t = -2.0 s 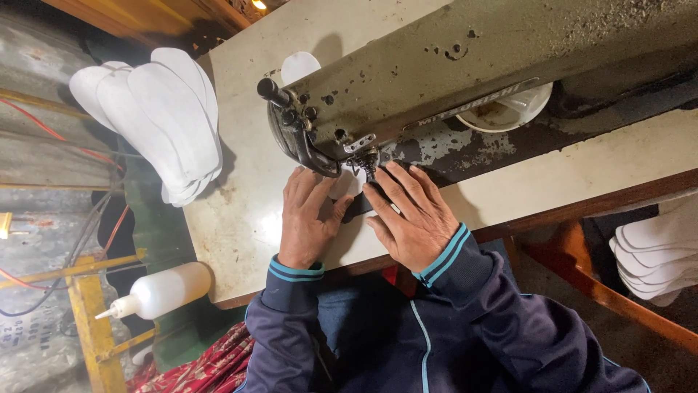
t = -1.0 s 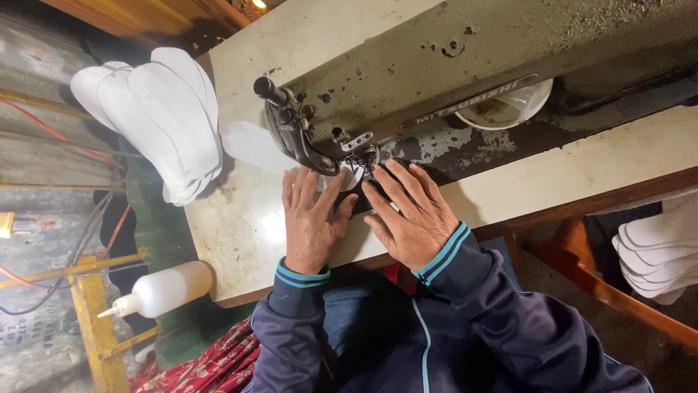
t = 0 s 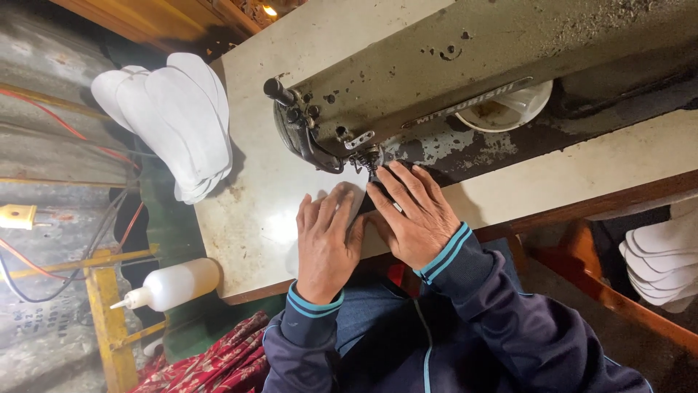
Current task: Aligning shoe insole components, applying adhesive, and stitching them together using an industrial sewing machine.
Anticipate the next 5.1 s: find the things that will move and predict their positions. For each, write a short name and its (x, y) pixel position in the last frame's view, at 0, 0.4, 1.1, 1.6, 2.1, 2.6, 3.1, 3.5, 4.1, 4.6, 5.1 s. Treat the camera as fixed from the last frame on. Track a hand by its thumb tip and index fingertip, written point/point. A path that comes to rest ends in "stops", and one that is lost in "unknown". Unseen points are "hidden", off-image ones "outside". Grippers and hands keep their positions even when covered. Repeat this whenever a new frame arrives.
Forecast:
white fabric insole: (330, 202) (348, 205) (349, 213) (349, 215) (350, 203) (352, 188) (354, 189) (355, 178) (352, 173) (326, 142) (292, 122)
left hand: (362, 216)/(353, 193) (374, 234)/(366, 208) (371, 265)/(364, 238) (370, 268)/(366, 249) (363, 250)/(362, 241) (368, 238)/(362, 221) (357, 227)/(353, 211) (353, 201)/(349, 188) (354, 201)/(346, 181) (348, 193)/(335, 171) (346, 185)/(335, 165)
right hand: (370, 216)/(369, 188) (375, 216)/(371, 187) (375, 214)/(372, 186) (373, 212)/(370, 186) (382, 206)/(370, 185) (382, 207)/(367, 185) (391, 207)/(384, 187) (387, 227)/(391, 189) (395, 211)/(380, 186) (378, 208)/(364, 185) (374, 208)/(363, 187)

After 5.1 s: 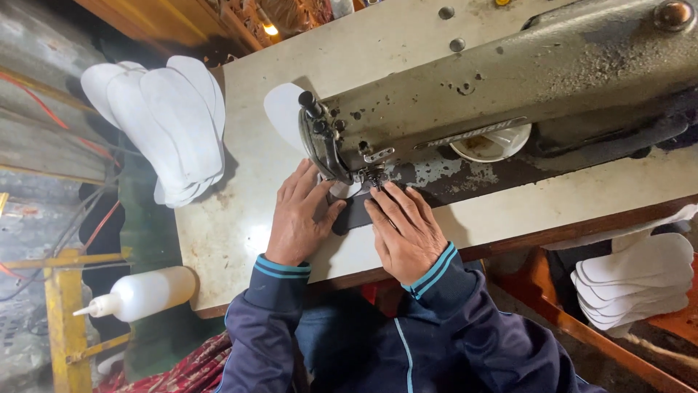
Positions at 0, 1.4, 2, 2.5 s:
white fabric insole: (300, 136) (328, 226) (335, 238) (353, 231)
left hand: (344, 202)/(335, 182) (365, 278)/(344, 240) (339, 293)/(349, 280) (350, 287)/(373, 269)
right hand: (375, 225)/(365, 204) (373, 233)/(365, 214) (372, 248)/(367, 227) (472, 305)/(473, 284)

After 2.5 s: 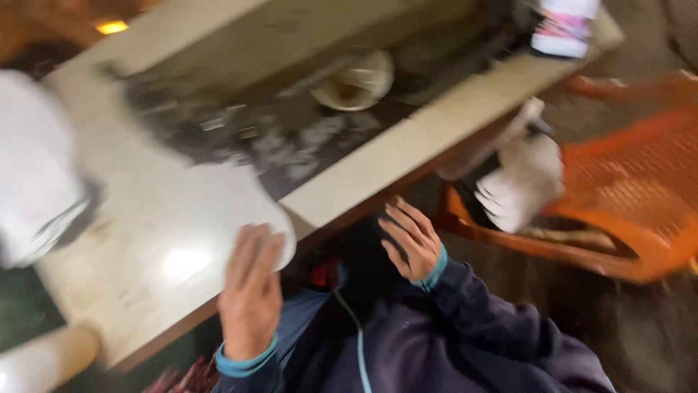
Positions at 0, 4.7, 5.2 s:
white fabric insole: (245, 207) outside outside
plastic squeeze bottle with nozzle: (44, 364) (213, 213) (212, 213)
left hand: (263, 264)/(278, 237) (229, 224)/(189, 187) (227, 226)/(187, 190)

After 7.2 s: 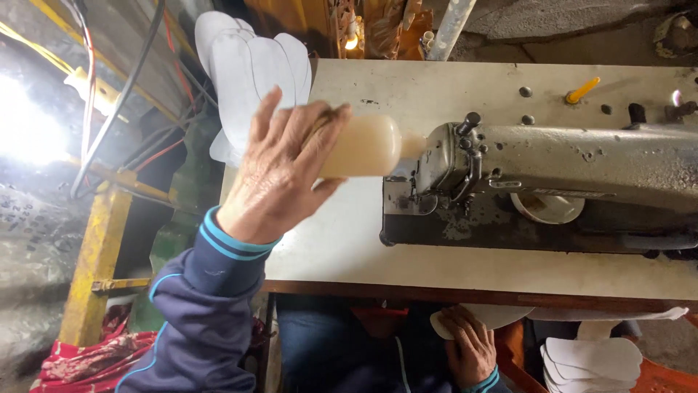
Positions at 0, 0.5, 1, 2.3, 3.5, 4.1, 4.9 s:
plastic squeeze bottle with nozzle: (354, 146) (411, 123) (407, 138) outside outside outside (320, 216)
white fabric insole: (481, 319) (486, 322) (495, 322) (503, 323) (497, 318) (508, 320) (511, 326)
left hand: (339, 178)/(346, 108) (350, 97)/(404, 80) (346, 154)/(396, 104) outside outside outside (330, 233)/(291, 214)
right hand: (451, 335)/(442, 316) (456, 340)/(449, 321) (464, 339)/(457, 321) (473, 343)/(472, 327) (466, 345)/(481, 322) (475, 345)/(489, 326) (508, 345)/(496, 331)

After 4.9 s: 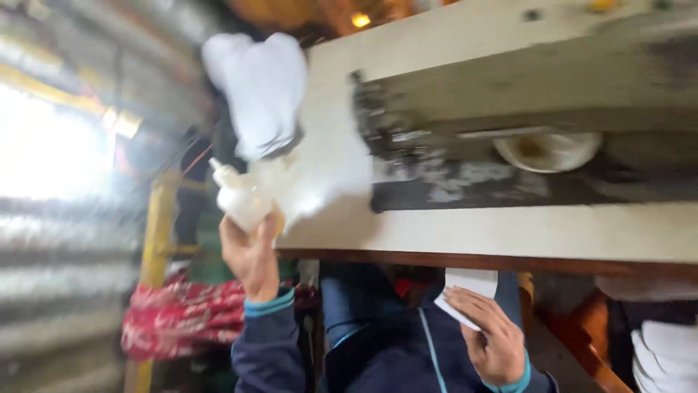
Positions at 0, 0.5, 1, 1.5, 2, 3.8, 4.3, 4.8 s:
plastic squeeze bottle with nozzle: (246, 201) (215, 237) stops
white fabric insole: (467, 295) (342, 318) (362, 260) (367, 230) (382, 231) (385, 238) stops
left hand: (269, 214)/(243, 204) (236, 234)/(206, 240) (240, 250)/(207, 249) (349, 243)/(346, 218) (364, 224)/(379, 200) (373, 231)/(391, 210) (374, 231)/(393, 209) (368, 225)/(389, 207)
right hand: (464, 314)/(449, 299) (339, 364)/(329, 355) (355, 297)/(353, 279) (375, 267)/(365, 252) (451, 262)/(413, 245) unknown

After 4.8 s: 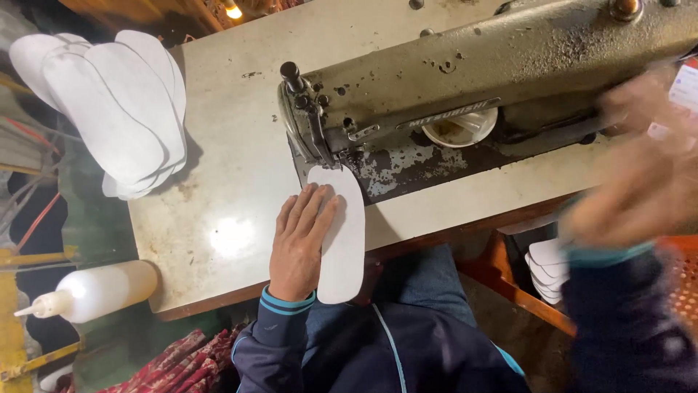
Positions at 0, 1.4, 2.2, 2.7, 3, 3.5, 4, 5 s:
white fabric insole: (340, 234) (334, 219) (334, 212) (344, 196) (342, 194) (341, 191) (348, 188) (346, 180)
left hand: (314, 224)/(336, 198) (355, 284)/(333, 235) (349, 270)/(334, 225) (339, 252)/(332, 216) (337, 246)/(330, 209) (338, 235)/(327, 195) (343, 226)/(327, 183) (327, 196)/(316, 169)

